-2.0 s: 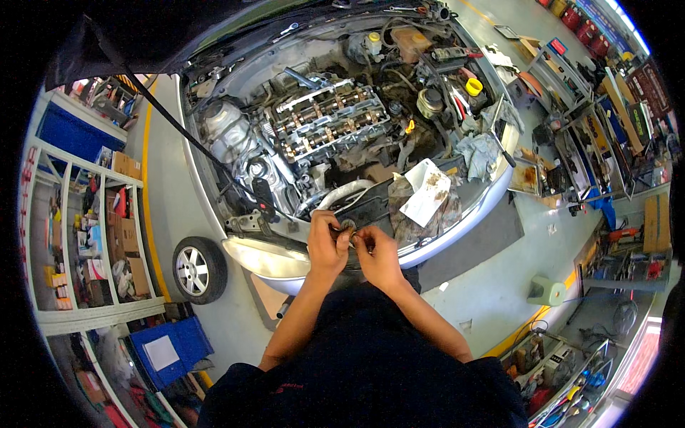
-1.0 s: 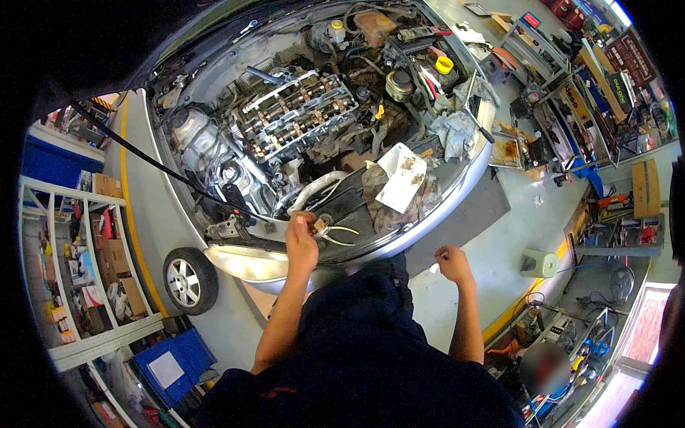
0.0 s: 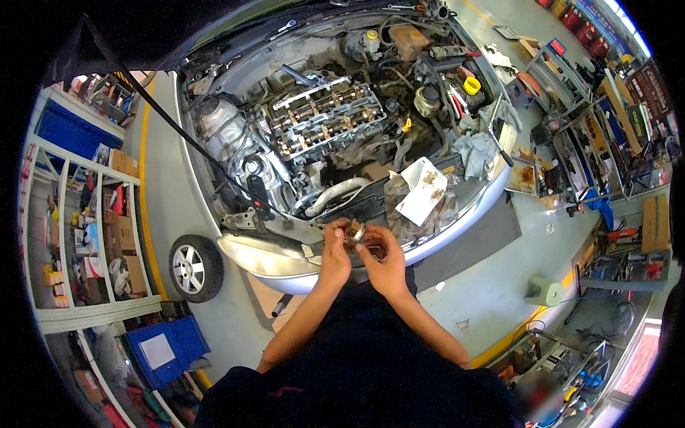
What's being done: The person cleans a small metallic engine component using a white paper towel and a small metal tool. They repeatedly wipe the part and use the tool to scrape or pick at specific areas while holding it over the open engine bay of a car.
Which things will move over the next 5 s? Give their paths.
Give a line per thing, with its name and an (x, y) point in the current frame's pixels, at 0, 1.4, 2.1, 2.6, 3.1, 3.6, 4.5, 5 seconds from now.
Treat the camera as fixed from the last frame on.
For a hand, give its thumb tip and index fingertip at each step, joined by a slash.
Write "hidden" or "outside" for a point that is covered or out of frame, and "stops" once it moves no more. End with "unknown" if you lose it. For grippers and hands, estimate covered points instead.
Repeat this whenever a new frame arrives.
small metal piston: (356, 234) (388, 252) (385, 253) (381, 243) (386, 237) (409, 236) (394, 248) (385, 251)
left hand: (335, 229)/(347, 224) (372, 253)/(364, 248) (367, 252)/(361, 246) (370, 244)/(367, 241) (376, 245)/(374, 246) (374, 293)/(373, 284) (356, 259)/(374, 249) (352, 264)/(364, 252)
right hand: (359, 247)/(365, 228) (376, 263)/(384, 237) (370, 260)/(379, 235) (375, 250)/(375, 232) (371, 246)/(379, 225) (397, 245)/(404, 226) (383, 267)/(381, 239) (377, 268)/(373, 242)

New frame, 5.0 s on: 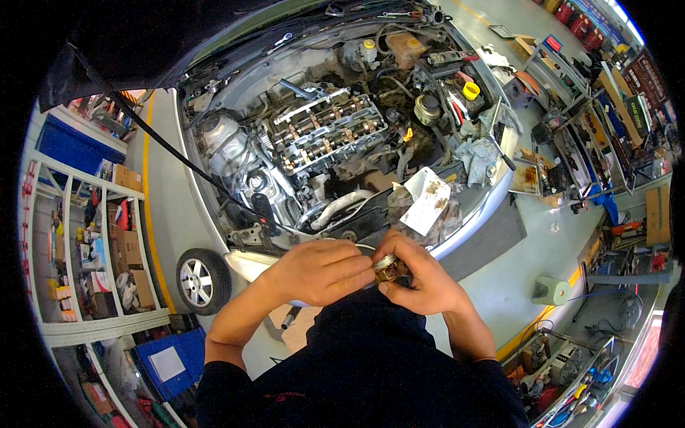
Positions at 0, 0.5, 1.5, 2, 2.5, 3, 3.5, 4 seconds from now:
small metal piston: (390, 269) (389, 268) (395, 265) (399, 271) (397, 267) (396, 268) (395, 258) (416, 253)
left hand: (358, 282)/(369, 271) (357, 280)/(370, 268) (359, 284)/(376, 271) (365, 286)/(380, 273) (363, 284)/(376, 272) (367, 282)/(375, 271) (368, 268)/(378, 258) (396, 263)/(397, 253)
right hand: (382, 285)/(378, 261) (382, 288)/(375, 261) (386, 286)/(383, 260) (389, 290)/(388, 264) (391, 285)/(384, 261) (390, 283)/(385, 263) (386, 273)/(387, 250) (408, 268)/(412, 245)

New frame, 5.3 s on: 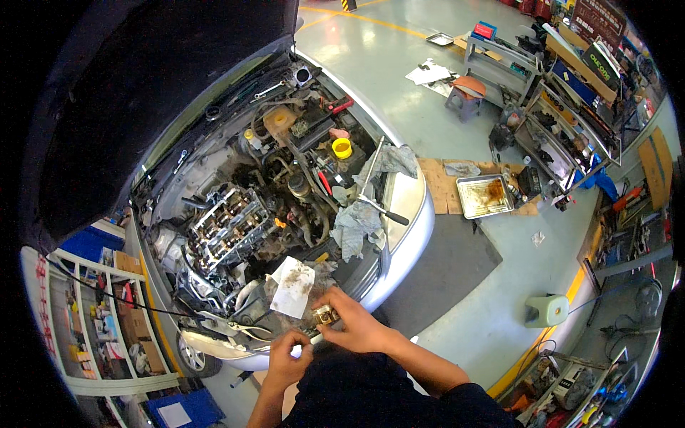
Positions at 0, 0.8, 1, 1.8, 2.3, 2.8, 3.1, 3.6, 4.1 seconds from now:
small metal piston: (324, 315) (298, 318) (281, 323) (240, 315) (237, 304) (247, 298) (245, 300) (246, 309) (246, 318)
thin metal scraping tool: hidden (282, 340) (258, 337) (224, 315) (219, 315) (215, 315) (242, 329) (232, 306) hidden
left hand: (309, 346)/(305, 345) (274, 349)/(278, 341) (255, 335)/(254, 329) (224, 316)/(218, 312) (224, 311)/(213, 307) (215, 316)/(205, 314) (241, 343)/(239, 338) (232, 314)/(232, 304) (237, 316)/(235, 315)
right hand: (321, 328)/(317, 306) (296, 330)/(290, 312) (278, 335)/(272, 315) (240, 325)/(231, 303) (237, 315)/(228, 294) (246, 310)/(241, 290) (245, 311)/(240, 290) (248, 318)/(240, 300) (246, 321)/(234, 309)

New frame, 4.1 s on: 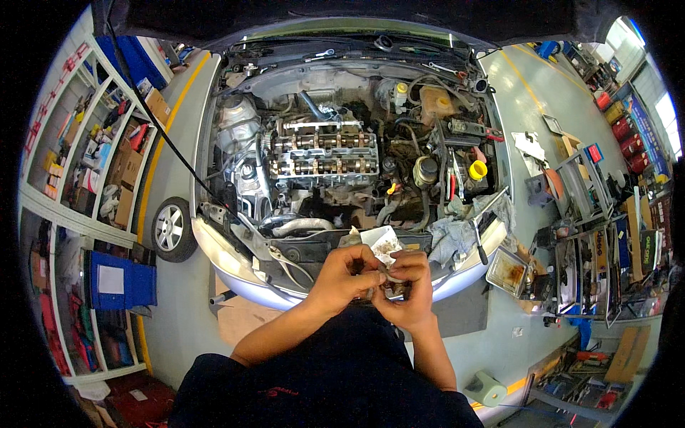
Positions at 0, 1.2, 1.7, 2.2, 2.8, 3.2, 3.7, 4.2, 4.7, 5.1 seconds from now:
small metal piston: (393, 285) (396, 269) (395, 273) (390, 280) (387, 280) (386, 278) (390, 276) (383, 278) (387, 274) (390, 270)
thin metal scraping tool: hidden (350, 268) (382, 262) hidden hidden hidden (377, 265) stops
left hand: (382, 277)/(375, 273) (348, 274)/(346, 277) (382, 266)/(378, 262) (377, 274)/(371, 269) (372, 273)/(366, 272) (369, 266)/(368, 270) (374, 269)/(374, 266) (370, 269)/(364, 269) (368, 265)/(366, 269) (374, 263)/(370, 262)
right hand: (377, 284)/(395, 273) (380, 275)/(398, 258) (379, 276)/(396, 256) (372, 280)/(392, 262) (369, 284)/(388, 265) (369, 283)/(389, 261) (372, 279)/(393, 256) (368, 282)/(384, 256) (369, 282)/(388, 255) (370, 277)/(392, 252)

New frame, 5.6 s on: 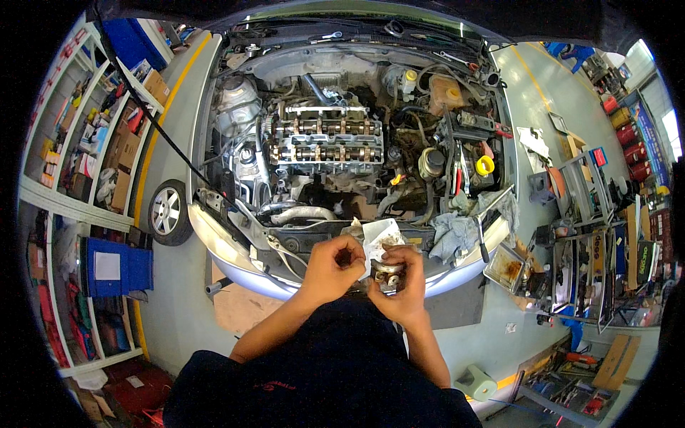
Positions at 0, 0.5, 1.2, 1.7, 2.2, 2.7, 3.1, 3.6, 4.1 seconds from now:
small metal piston: (387, 275) (389, 279) (384, 279) (383, 276) (389, 278) (391, 267) (397, 267) (400, 268) (399, 273)
thin metal scraping tool: (367, 264) hidden hidden hidden (358, 288) (360, 276) (367, 272) (375, 268) (383, 263)
left hand: (363, 264)/(362, 260) (373, 275)/(372, 266) (373, 278)/(368, 265) (370, 273)/(364, 263) (348, 296)/(345, 285) (354, 277)/(357, 271) (359, 271)/(387, 264) (367, 272)/(379, 262) (378, 267)/(376, 261)
right hand: (370, 281)/(391, 254) (373, 280)/(388, 251) (371, 287)/(382, 254) (370, 285)/(380, 251) (374, 285)/(390, 254) (377, 281)/(392, 255) (379, 282)/(400, 242) (383, 278)/(408, 241) (382, 280)/(402, 257)

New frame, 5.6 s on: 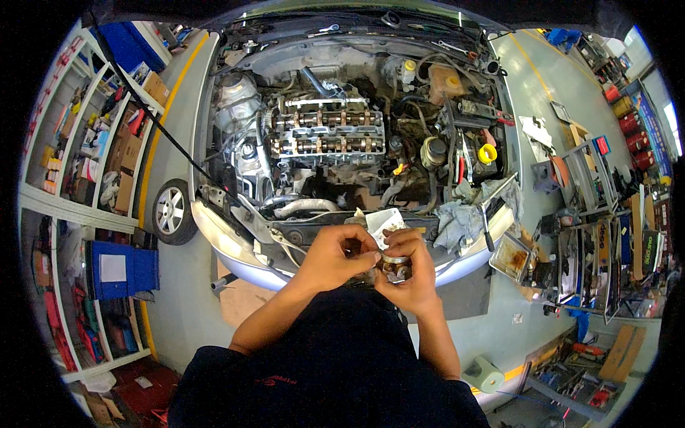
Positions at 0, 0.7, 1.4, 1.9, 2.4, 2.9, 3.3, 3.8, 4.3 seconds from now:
small metal piston: (395, 266) (394, 264) (391, 265) (393, 259) (389, 263) (386, 264) (383, 263) (378, 263) (374, 265)
thin metal scraping tool: (380, 254) (377, 250) (375, 254) (354, 277) hidden hidden hidden hidden hidden
left hand: (374, 258)/(371, 255) (369, 255)/(371, 250) (368, 252)/(361, 247) (347, 279)/(339, 275) (378, 258)/(375, 248) (371, 255)/(367, 248) (369, 254)/(366, 249) (365, 254)/(364, 255) (360, 255)/(359, 257)
right hand: (377, 270)/(392, 254) (379, 269)/(392, 251) (374, 269)/(387, 248) (378, 272)/(392, 246) (371, 269)/(383, 250) (367, 266)/(380, 251) (365, 266)/(379, 251) (365, 269)/(376, 252) (361, 272)/(372, 256)

